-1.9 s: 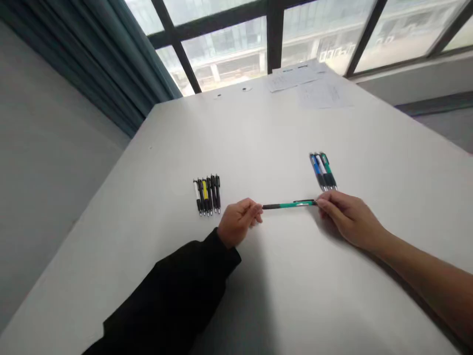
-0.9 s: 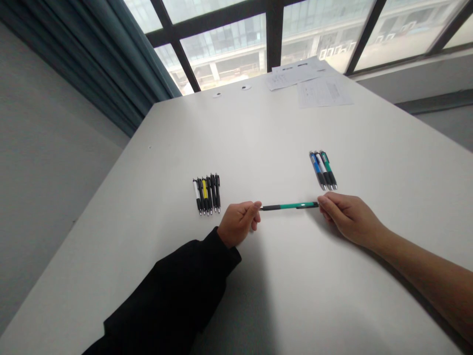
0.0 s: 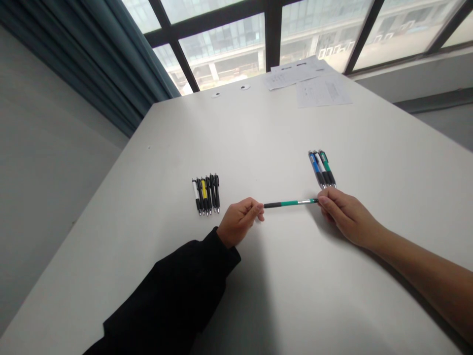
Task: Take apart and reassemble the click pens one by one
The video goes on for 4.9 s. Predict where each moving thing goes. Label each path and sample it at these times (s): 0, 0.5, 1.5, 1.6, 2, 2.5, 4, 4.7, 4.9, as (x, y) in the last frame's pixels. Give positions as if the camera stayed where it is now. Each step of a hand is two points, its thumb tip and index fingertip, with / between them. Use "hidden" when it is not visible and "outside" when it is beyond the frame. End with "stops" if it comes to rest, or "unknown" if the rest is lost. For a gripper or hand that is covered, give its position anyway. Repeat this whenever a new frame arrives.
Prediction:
green click pen with black grip: (290, 203) (290, 202) (287, 202) (287, 202) (286, 201) (280, 217) (264, 223) stops
silver cone pen tip: hidden hidden (261, 204) (261, 204) (259, 201) (268, 185) (297, 221) stops
left hand: (263, 204)/(262, 217) (263, 205)/(262, 214) (264, 206)/(260, 208) (264, 207)/(260, 207) (262, 203)/(259, 204) (277, 209)/(283, 214) (286, 214)/(289, 235) (286, 216)/(293, 233) (285, 214)/(294, 232)
right hand: (320, 198)/(323, 210) (319, 200)/(322, 208) (317, 202)/(319, 206) (317, 202)/(318, 206) (316, 203)/(318, 208) (298, 247)/(305, 247) (296, 225)/(295, 233) (297, 220)/(296, 224) (299, 226)/(303, 225)

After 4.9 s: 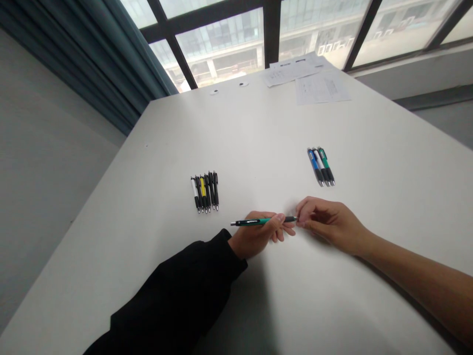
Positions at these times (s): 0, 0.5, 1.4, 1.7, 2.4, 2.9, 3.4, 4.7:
green click pen with black grip: (264, 222) (263, 221) (256, 213) (256, 212) (254, 214) (248, 210) (249, 210) (257, 220)
silver cone pen tip: (297, 219) (298, 216) (296, 210) (293, 208) (293, 204) stops
left hand: (285, 213)/(294, 230) (285, 212)/(295, 228) (275, 209)/(284, 214) (275, 210)/(284, 213) (275, 213)/(283, 217) (267, 209)/(275, 213) (268, 209)/(276, 213) (279, 217)/(285, 220)
right hand: (299, 224)/(303, 223) (300, 223)/(304, 223) (302, 215)/(295, 213) (298, 213)/(288, 210) (305, 224)/(303, 225) (303, 210)/(299, 211) (302, 210)/(298, 209) (302, 222)/(299, 226)

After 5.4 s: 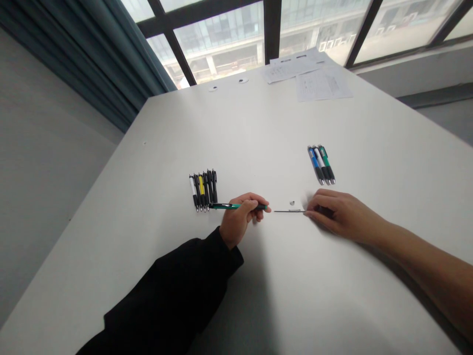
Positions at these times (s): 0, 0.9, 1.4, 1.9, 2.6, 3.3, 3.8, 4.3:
green click pen with black grip: (239, 207) (250, 211) (282, 219) (287, 216) (290, 214) (288, 210) (290, 213) (290, 214)
left hand: (257, 202)/(265, 205) (274, 206)/(268, 209) (287, 232)/(280, 215) (274, 223)/(273, 219) (268, 212)/(265, 213) (265, 209)/(263, 211) (266, 209)/(265, 209) (274, 219)/(270, 217)
right hand: (310, 214)/(311, 216) (310, 216)/(307, 211) (312, 224)/(309, 224) (312, 218)/(310, 219) (316, 218)/(315, 218) (315, 210)/(319, 214) (318, 214)/(320, 215) (319, 217)/(319, 217)

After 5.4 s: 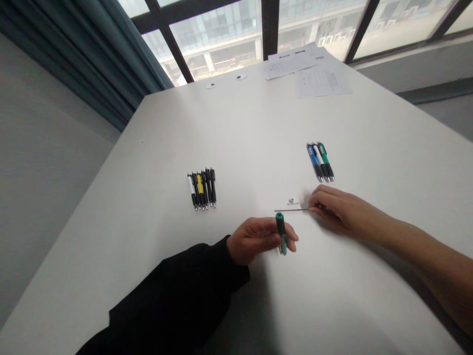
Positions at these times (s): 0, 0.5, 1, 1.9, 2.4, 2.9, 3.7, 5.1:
green click pen with black grip: (282, 233) (293, 249) (293, 251) (292, 245) (292, 245) (295, 242) (293, 246) (293, 246)
small metal pen spring: (293, 203) (293, 203) (293, 203) (293, 203) (293, 203) (295, 204) (321, 213) (319, 221)
thin pen ink refill: (291, 210) (321, 215) (334, 215) (322, 217) hidden hidden (315, 222) (317, 223)
left hand: (284, 239)/(293, 244) (297, 258)/(307, 261) (299, 262)/(304, 268) (300, 249)/(309, 249) (301, 250)/(308, 249) (298, 248)/(310, 247) (297, 250)/(307, 255) (300, 250)/(309, 249)
right hand: (312, 211)/(313, 213) (344, 200)/(342, 202) (345, 187)/(348, 197) (328, 207)/(332, 214) (313, 233)/(318, 233) (301, 205)/(298, 202) (332, 212)/(326, 212) (328, 219)/(325, 223)

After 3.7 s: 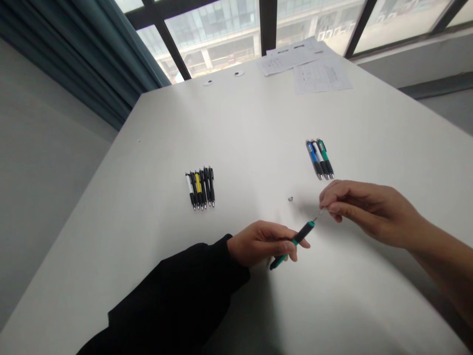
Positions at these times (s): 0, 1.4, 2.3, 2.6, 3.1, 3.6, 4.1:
silver cone pen tip: (290, 198) (290, 198) (293, 202) (324, 209) (316, 218) (318, 228) hidden
right hand: (332, 210)/(326, 210) (328, 218)/(325, 221) (303, 208)/(293, 209) (325, 212)/(319, 198) (318, 225)/(310, 216) (314, 230)/(324, 237) (315, 232)/(323, 237)

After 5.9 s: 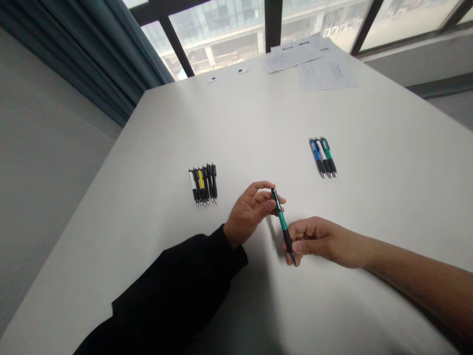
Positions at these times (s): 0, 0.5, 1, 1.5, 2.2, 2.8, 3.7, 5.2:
green click pen with black grip: (284, 225) (276, 203) (310, 163) (313, 158) stops
silver cone pen tip: (295, 262) (294, 225) hidden hidden (318, 178) stops
black click pen: (215, 182) (215, 182) (215, 182) (215, 182) (215, 182) (218, 182) (282, 211) (282, 201)
left hand: (277, 203)/(273, 189) (267, 192)/(257, 177) (272, 198)/(267, 189) (272, 199)/(268, 193) (219, 193)/(216, 194) (218, 194)/(217, 195) (260, 217)/(259, 216) (249, 202)/(250, 203)
right hand: (291, 250)/(289, 255) (293, 230)/(304, 241) (318, 183)/(325, 194) (316, 179)/(324, 191) (313, 189)/(324, 198) (313, 191)/(325, 200) (313, 205)/(308, 201) (315, 199)/(320, 212)

